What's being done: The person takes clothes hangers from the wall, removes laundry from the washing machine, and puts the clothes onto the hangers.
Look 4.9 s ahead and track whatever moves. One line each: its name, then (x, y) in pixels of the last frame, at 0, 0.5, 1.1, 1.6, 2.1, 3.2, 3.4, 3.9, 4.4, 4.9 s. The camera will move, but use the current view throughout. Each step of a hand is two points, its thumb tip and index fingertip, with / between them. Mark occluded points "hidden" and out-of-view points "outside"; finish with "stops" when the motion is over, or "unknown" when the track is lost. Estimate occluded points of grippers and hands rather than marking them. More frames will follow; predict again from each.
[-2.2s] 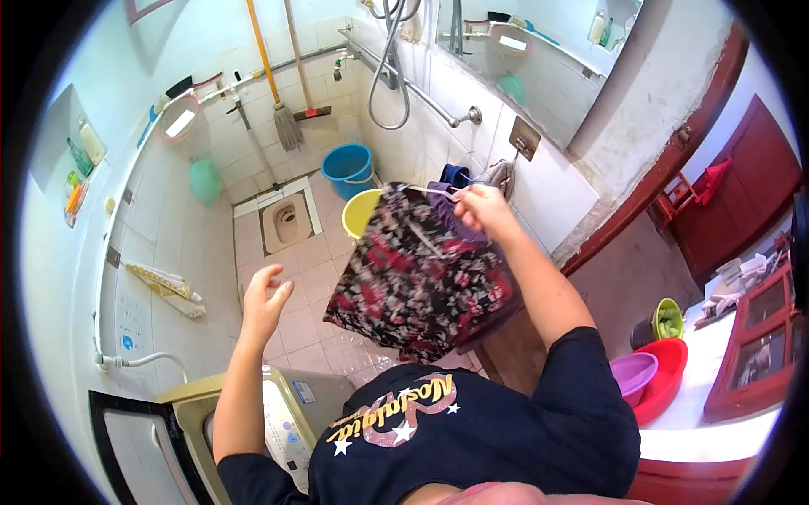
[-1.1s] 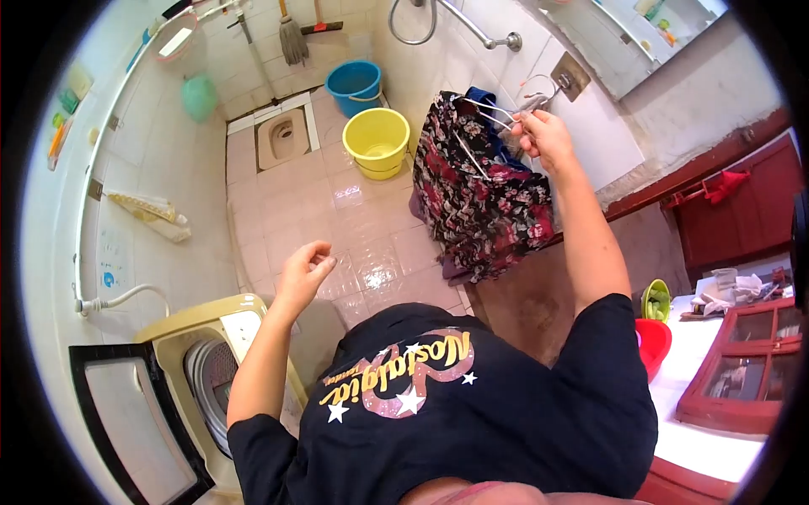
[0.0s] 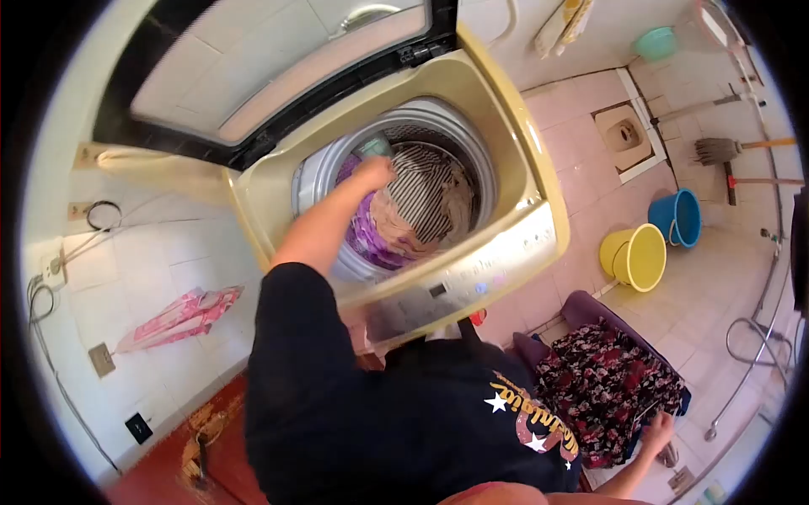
black floral garment on a white hanger: (607, 389) (608, 418) stops
pink underwear: (394, 230) (394, 230) (421, 218) (388, 250) (159, 498) (69, 320) hidden hidden hidden hidden
cream underwear: (455, 202) (455, 202) (462, 203) (443, 200) hidden (104, 281) hidden (242, 416) outside outside
left hand: (393, 176)/(388, 172) (417, 221)/(418, 214) (461, 214)/(456, 206) (409, 187)/(416, 151) unknown
right hand: (658, 415)/(655, 417) (577, 386)/(576, 387) (544, 370)/(544, 368) (574, 286)/(575, 273) (394, 388)/(355, 358) unknown

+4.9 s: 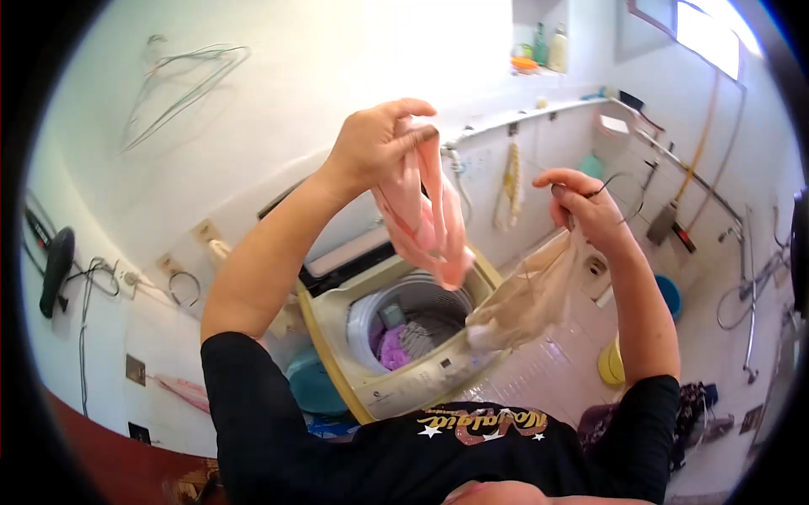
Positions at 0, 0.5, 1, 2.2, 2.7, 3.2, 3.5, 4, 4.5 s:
pink underwear: (423, 208) (604, 252) (625, 294) (603, 314) (639, 325) (611, 335) (605, 329) (606, 320) (617, 327)
cream underwear: (525, 300) (625, 344) (659, 346) (632, 376) (637, 359) (651, 368) (645, 366) (637, 363) (650, 368)
thin gray wire hanger: (537, 177) (617, 245) (688, 272) (674, 309) (664, 289) (673, 302) (661, 298) (657, 296) (668, 311)
left hand: (433, 135)/(430, 121) (625, 214)/(623, 201) (592, 277)/(590, 274) (562, 280)/(561, 279) (635, 349)/(640, 334) (589, 343)/(581, 339) (601, 318)/(594, 324) (607, 300)/(600, 307) (618, 298)/(616, 306)
right hand: (555, 190)/(535, 184) (619, 265)/(614, 272) (691, 285)/(685, 279) (665, 325)/(661, 326) (656, 303)/(653, 305) (656, 321)/(660, 321) (648, 320)/(650, 318) (650, 315)/(647, 313) (658, 320)/(654, 326)

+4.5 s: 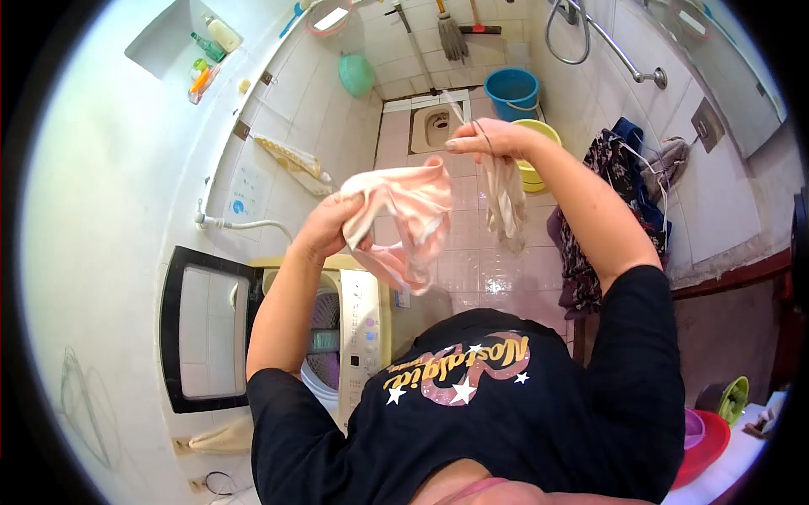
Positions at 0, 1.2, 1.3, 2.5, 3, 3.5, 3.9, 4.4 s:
pink underwear: (398, 221) (372, 217) (377, 215) (377, 218) (383, 188) (402, 190) (390, 172) (364, 198)
cream underwear: (503, 199) (502, 198) (499, 197) (484, 262) (520, 234) (476, 269) (442, 237) (455, 241)
thin gray wire hanger: (468, 124) (513, 122) (518, 118) (444, 182) (428, 165) (408, 137) (384, 126) (413, 153)
left hand: (362, 202)/(376, 206) (340, 193)/(359, 176) (342, 194)/(364, 175) (301, 177)/(312, 149) (284, 141)/(297, 133) (345, 147)/(366, 157) (366, 163)/(377, 159) (298, 173)/(313, 163)
right hand: (452, 154)/(462, 157) (522, 142)/(506, 132) (523, 139)/(505, 126) (486, 179)/(468, 184) (453, 148)/(453, 160) (423, 111)/(427, 128) (397, 113)/(406, 128) (431, 148)/(438, 164)

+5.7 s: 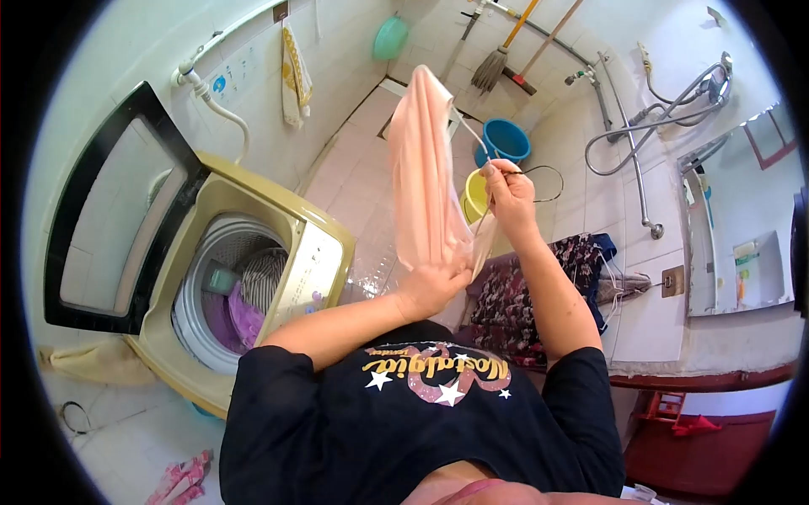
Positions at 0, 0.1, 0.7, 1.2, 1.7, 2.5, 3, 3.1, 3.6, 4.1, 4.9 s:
pink underwear: (426, 177) (422, 173) (452, 188) (426, 254) (435, 259) (434, 256) (448, 269) (451, 280) (470, 322) (433, 287) (431, 302)
cream underwear: (483, 240) (478, 244) (488, 240) (496, 278) (525, 285) (510, 284) (554, 278) (551, 277) (533, 254) (507, 255) (489, 242)
thin gray wire hanger: (470, 170) (469, 166) (491, 174) (475, 220) (494, 227) (459, 218) (459, 250) (465, 266) (480, 312) (449, 278) (449, 284)
left hand: (456, 285)/(464, 274) (455, 284)/(463, 273) (435, 256)/(442, 259) (372, 139)/(378, 131) (376, 176)/(371, 191) (422, 203)/(418, 200) (421, 236)/(417, 233) (431, 251)/(428, 247) (461, 297)/(458, 291) (435, 275)/(428, 270) (425, 281)/(423, 280)
right hand: (486, 170)/(483, 175) (489, 164)/(485, 171) (513, 162)/(505, 170) (504, 224)/(496, 233) (527, 229)/(517, 240) (534, 246)/(548, 238) (582, 261)/(583, 253) (583, 263)/(582, 254) (564, 211)/(556, 217) (529, 220)/(514, 219) (511, 204)/(494, 197)

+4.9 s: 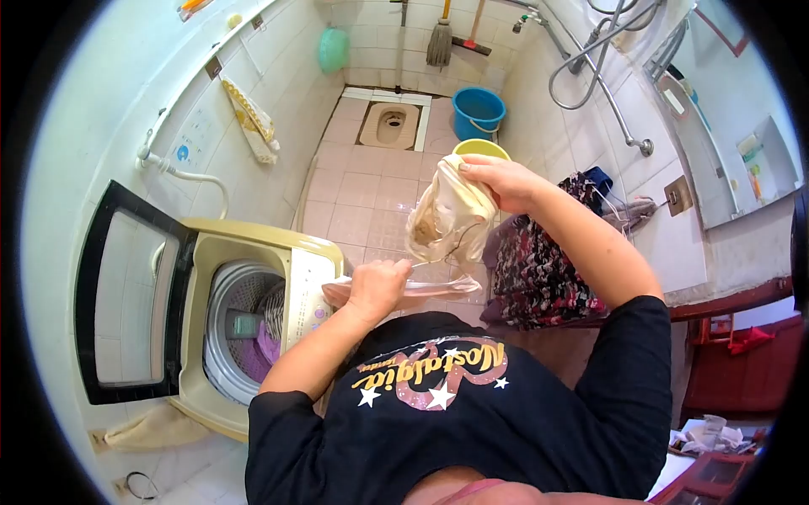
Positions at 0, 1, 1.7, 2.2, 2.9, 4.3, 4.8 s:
pink underwear: (417, 290) (438, 274) (480, 232) (499, 255) (588, 265) (559, 248) (559, 248)
cream underwear: (451, 215) (413, 240) (472, 196) (504, 209) (563, 256) stops
thin gray wire hanger: (430, 268) (451, 235) (505, 184) (540, 199) (624, 230) hidden hidden
white and purple dress: (263, 351) (263, 351) hidden hidden hidden (297, 354) (296, 339)
left hand: (405, 272)/(403, 272) (410, 240)/(403, 225) (469, 209)/(473, 201) (513, 247)/(515, 225) (427, 278)/(426, 255) (300, 361)/(298, 355) (315, 323)/(309, 320)
right hand: (459, 169)/(442, 168) (416, 235)/(408, 224) (523, 188)/(516, 183) (529, 217)/(524, 215) (625, 239)/(621, 240) (457, 332)/(459, 330) (441, 332)/(442, 333)

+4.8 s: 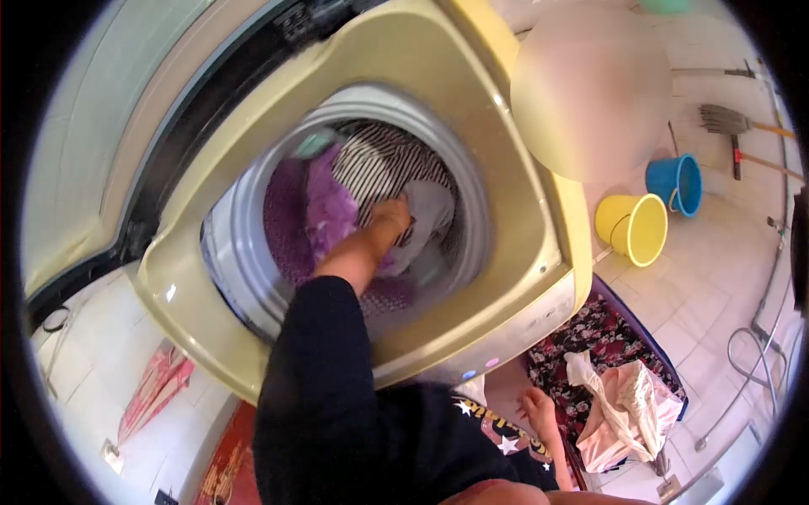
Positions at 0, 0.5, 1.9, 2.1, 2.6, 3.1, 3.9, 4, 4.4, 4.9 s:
white and purple dress: (367, 221) (377, 228) hidden hidden hidden outside (158, 486) (154, 481) (151, 478) outside
left hand: (404, 220)/(398, 202) (405, 193)/(408, 186) unknown

